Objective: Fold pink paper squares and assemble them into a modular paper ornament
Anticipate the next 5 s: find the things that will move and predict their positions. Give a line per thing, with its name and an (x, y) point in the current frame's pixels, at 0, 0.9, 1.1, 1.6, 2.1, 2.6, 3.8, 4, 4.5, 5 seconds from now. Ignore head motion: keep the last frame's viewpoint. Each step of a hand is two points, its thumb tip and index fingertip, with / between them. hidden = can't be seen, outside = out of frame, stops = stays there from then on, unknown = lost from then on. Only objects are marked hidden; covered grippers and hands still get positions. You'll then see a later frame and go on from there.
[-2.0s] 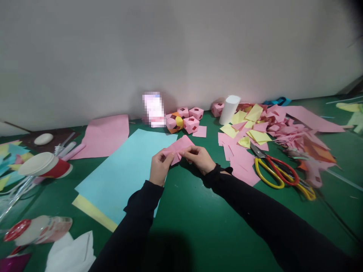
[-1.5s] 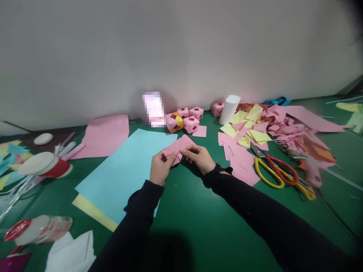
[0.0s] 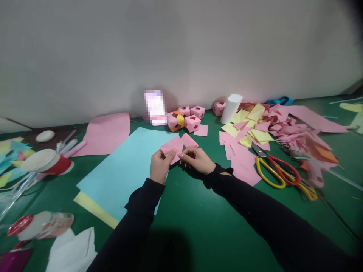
pink folded paper square: (173, 149) (178, 151) (175, 149) (180, 158) (174, 152) (176, 154) (178, 155) (179, 155) (179, 157) (181, 158)
left hand: (178, 149)/(175, 148) (180, 150)/(179, 150) (178, 150)/(178, 149) (181, 151)/(179, 155) (173, 146)/(171, 149) (176, 148)/(175, 151) (180, 151)/(176, 157) (180, 151)/(177, 157) stops
right hand: (177, 154)/(182, 160) (186, 144)/(187, 149) (182, 148)/(185, 153) (184, 146)/(186, 152) (186, 145)/(184, 151) (179, 155)/(181, 155) (181, 156)/(183, 148) (181, 156)/(184, 148) (182, 152)/(182, 150) (184, 149)/(185, 153)

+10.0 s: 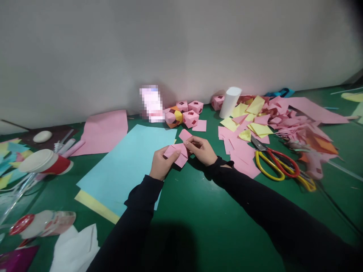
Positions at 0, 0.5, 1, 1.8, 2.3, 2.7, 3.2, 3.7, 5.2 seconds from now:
right hand: (183, 143)/(186, 148) (183, 142)/(185, 149) (181, 146)/(185, 152) (180, 151)/(185, 157) (182, 147)/(185, 151) (185, 143)/(187, 148) (188, 138)/(188, 145) (187, 140)/(185, 147) (186, 139)/(187, 152)

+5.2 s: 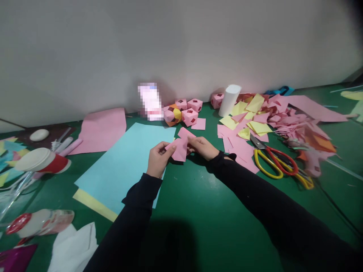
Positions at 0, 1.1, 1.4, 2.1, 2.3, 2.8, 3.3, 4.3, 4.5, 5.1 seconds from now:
pink folded paper square: (179, 150) (178, 152) (179, 152) (180, 150) (180, 150) (179, 152) (180, 152) (178, 156) stops
right hand: (185, 138)/(186, 150) (180, 151)/(183, 152) (181, 151)/(184, 150) (182, 148)/(186, 149) (182, 148)/(187, 149) (184, 142)/(184, 147) (183, 142)/(183, 145) (178, 151)/(181, 153) stops

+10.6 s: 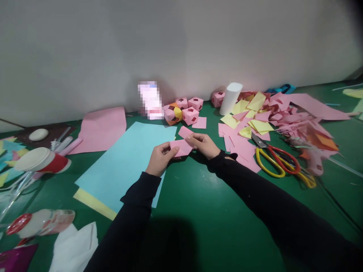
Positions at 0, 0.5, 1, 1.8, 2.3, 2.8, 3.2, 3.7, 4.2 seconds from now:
pink folded paper square: (181, 148) (176, 143) (179, 147) stops
left hand: (182, 148)/(180, 147) (175, 142)/(175, 141) (182, 150)/(181, 146) (182, 150)/(181, 146) (181, 147)/(179, 146) (183, 151)/(181, 149) stops
right hand: (186, 137)/(187, 143) (187, 139)/(186, 142) (179, 150)/(187, 153) (179, 150)/(188, 153) (182, 147)/(185, 151) (183, 143)/(186, 148) (185, 139)/(186, 145) (182, 140)/(185, 147) (181, 147)/(187, 151)

